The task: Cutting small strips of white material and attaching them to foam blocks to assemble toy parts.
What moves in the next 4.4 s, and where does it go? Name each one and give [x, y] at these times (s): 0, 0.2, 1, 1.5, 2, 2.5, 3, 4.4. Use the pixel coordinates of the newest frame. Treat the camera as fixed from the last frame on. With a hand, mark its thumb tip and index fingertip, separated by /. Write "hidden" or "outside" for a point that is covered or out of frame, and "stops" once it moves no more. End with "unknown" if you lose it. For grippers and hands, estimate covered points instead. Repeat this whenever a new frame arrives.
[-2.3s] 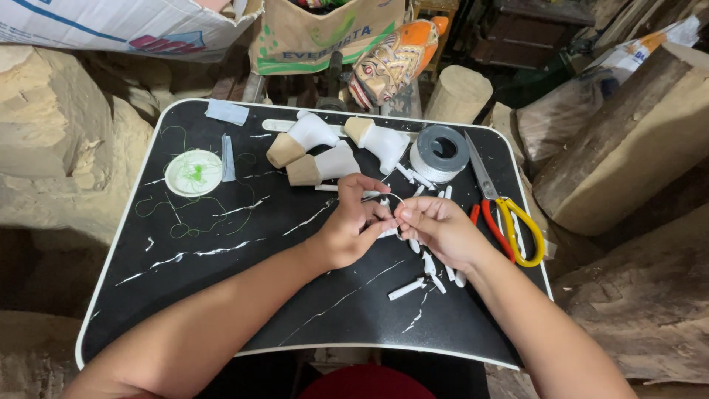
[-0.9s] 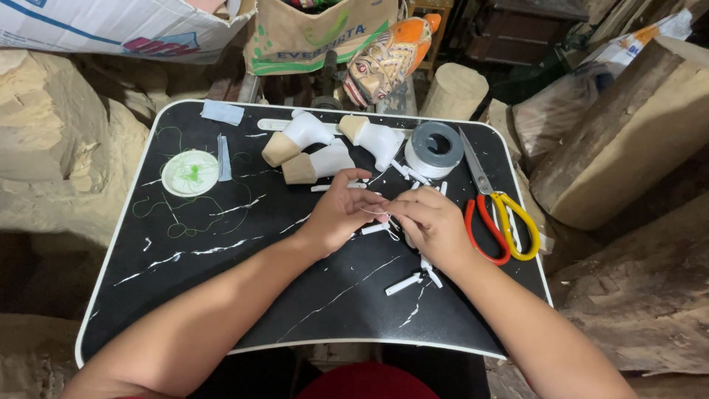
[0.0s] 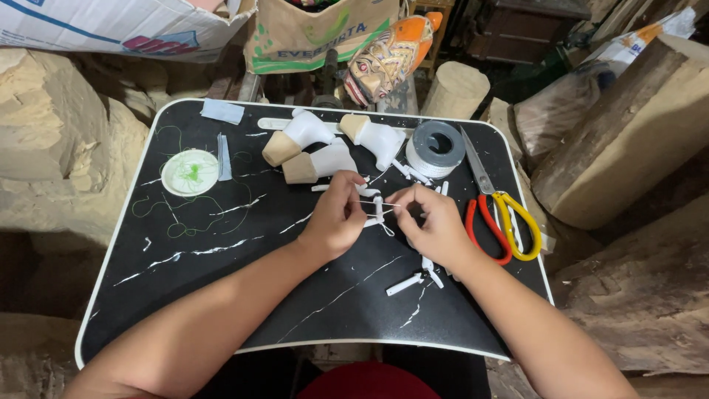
left hand: [357, 211]/[362, 185] [353, 207]/[350, 179] [353, 208]/[344, 183] [365, 203]/[373, 195] [374, 200]/[375, 200] [374, 199]/[376, 199] [377, 203]/[369, 175] [391, 220]/[392, 212]
right hand: [394, 208]/[396, 211] [399, 209]/[402, 213] [409, 202]/[412, 207] [404, 195]/[401, 193] [400, 200]/[396, 196] [393, 203]/[389, 205] [392, 204]/[390, 204] [409, 187]/[404, 180]

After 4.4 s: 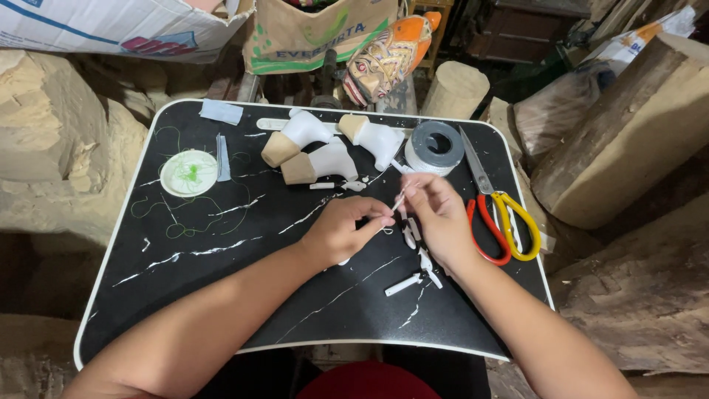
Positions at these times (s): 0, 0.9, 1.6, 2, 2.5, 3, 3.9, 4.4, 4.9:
white jointed puppet arm with string: [371, 223] [373, 231] [376, 221] [378, 190] [375, 193] [381, 202] [385, 190] [385, 208] [384, 221]
left hand: [390, 220]/[391, 212] [385, 211]/[388, 214] [378, 202]/[381, 220] [368, 191]/[373, 195] [380, 209]/[389, 204] [384, 211]/[386, 222] [370, 193]/[379, 191] [380, 210]/[385, 216] [382, 208]/[382, 214]
right hand: [408, 187]/[403, 180] [386, 212]/[384, 198] [380, 220]/[376, 224] [387, 214]/[386, 217] [381, 220]/[385, 222] [395, 222]/[392, 222] [385, 212]/[384, 211] [386, 218]/[386, 225] [393, 211]/[391, 212]

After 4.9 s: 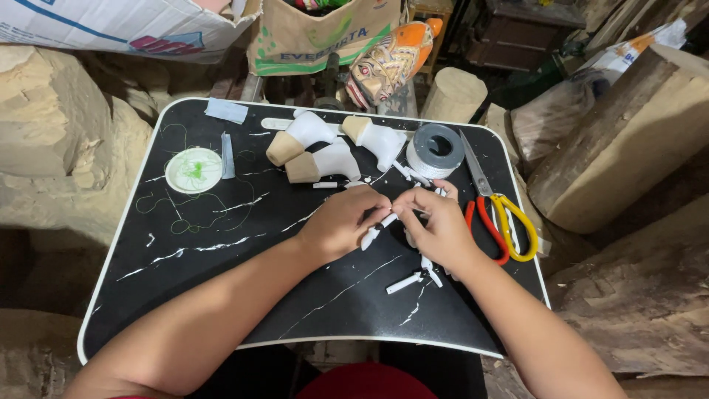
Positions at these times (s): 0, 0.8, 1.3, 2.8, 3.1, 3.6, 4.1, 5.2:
left hand: [387, 207]/[386, 212] [384, 207]/[384, 210] [385, 207]/[387, 209] [385, 211]/[389, 205] [382, 202]/[387, 196] [382, 207]/[390, 205] [379, 207]/[381, 196] [388, 209]/[389, 203]

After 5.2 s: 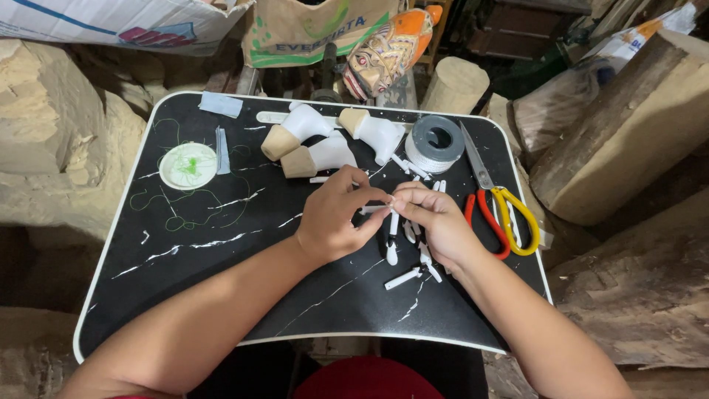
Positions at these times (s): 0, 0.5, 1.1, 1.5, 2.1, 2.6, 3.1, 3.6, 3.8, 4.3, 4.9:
white jointed puppet arm with string: [393, 214] [391, 215] [392, 217] [391, 216] [387, 218] stops
left hand: [384, 205]/[386, 199] [373, 212]/[370, 212] [390, 201]/[390, 197] [385, 196]/[384, 202] [385, 204]/[383, 200] [379, 205]/[383, 200] [379, 202]/[379, 206] [366, 188]/[363, 195] [366, 187]/[365, 193] [372, 193]/[368, 197] [371, 190]/[368, 157]
right hand: [394, 203]/[389, 208] [390, 205]/[388, 205] [395, 201]/[392, 200] [396, 203]/[391, 199] [390, 206]/[387, 199] [380, 213]/[381, 200] [384, 212]/[378, 210] [382, 216]/[377, 214] [384, 216]/[377, 215] [383, 217]/[375, 215] [383, 209]/[374, 207]

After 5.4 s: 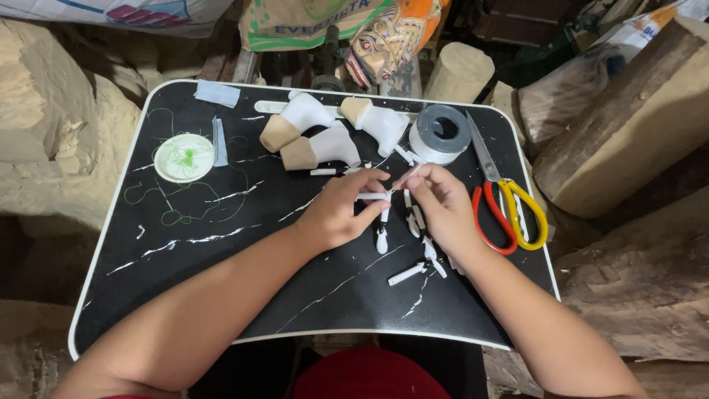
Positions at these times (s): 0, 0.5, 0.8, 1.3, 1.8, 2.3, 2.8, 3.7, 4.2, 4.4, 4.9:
white jointed puppet arm with string: [384, 201] [389, 190] [391, 188] [388, 181] [392, 175] [382, 178] [379, 180] [385, 199] [372, 201] [373, 202] [373, 209]
scissors with red and yellow handles: [494, 185] [494, 185] [494, 185] [494, 185] [494, 185] [494, 185] [494, 185] [494, 185] [494, 185] [497, 184] [517, 176]
left hand: [381, 201]/[387, 175] [384, 188]/[385, 173] [385, 188]/[386, 178] [379, 180]/[377, 171] [379, 179]/[389, 181] [374, 171]/[384, 180] [379, 177]/[386, 193] [380, 187]/[386, 183] [365, 186]/[368, 196] [367, 187]/[369, 197] [372, 190]/[377, 200]
right hand: [409, 178]/[396, 175] [394, 196]/[397, 166] [395, 191]/[395, 181] [400, 187]/[403, 179] [404, 185]/[408, 176] [384, 198]/[386, 183] [386, 200]/[396, 189] [408, 186]/[407, 186] [490, 219]/[514, 180] [489, 220]/[509, 178] [512, 184]/[527, 149]

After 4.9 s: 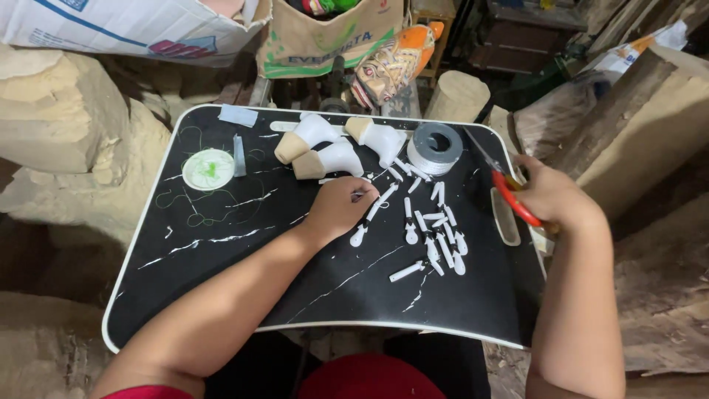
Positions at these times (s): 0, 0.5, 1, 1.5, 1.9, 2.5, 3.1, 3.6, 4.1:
white jointed puppet arm with string: [373, 209] [372, 201] [355, 192] [351, 197] [351, 186] [353, 184] [355, 183] hidden hidden
scissors with red and yellow handles: [504, 181] [490, 147] [455, 168] [445, 188] [429, 187] [413, 187] stops
left hand: [373, 192]/[377, 202] [368, 182]/[370, 179] [352, 180]/[357, 180] [352, 184]/[357, 184] [351, 184]/[355, 181] [351, 181]/[353, 182] stops
right hand: [500, 188]/[514, 158] [472, 164]/[469, 134] [454, 217]/[458, 163] [453, 234]/[447, 184] [435, 230]/[436, 181] [425, 221]/[419, 184] stops

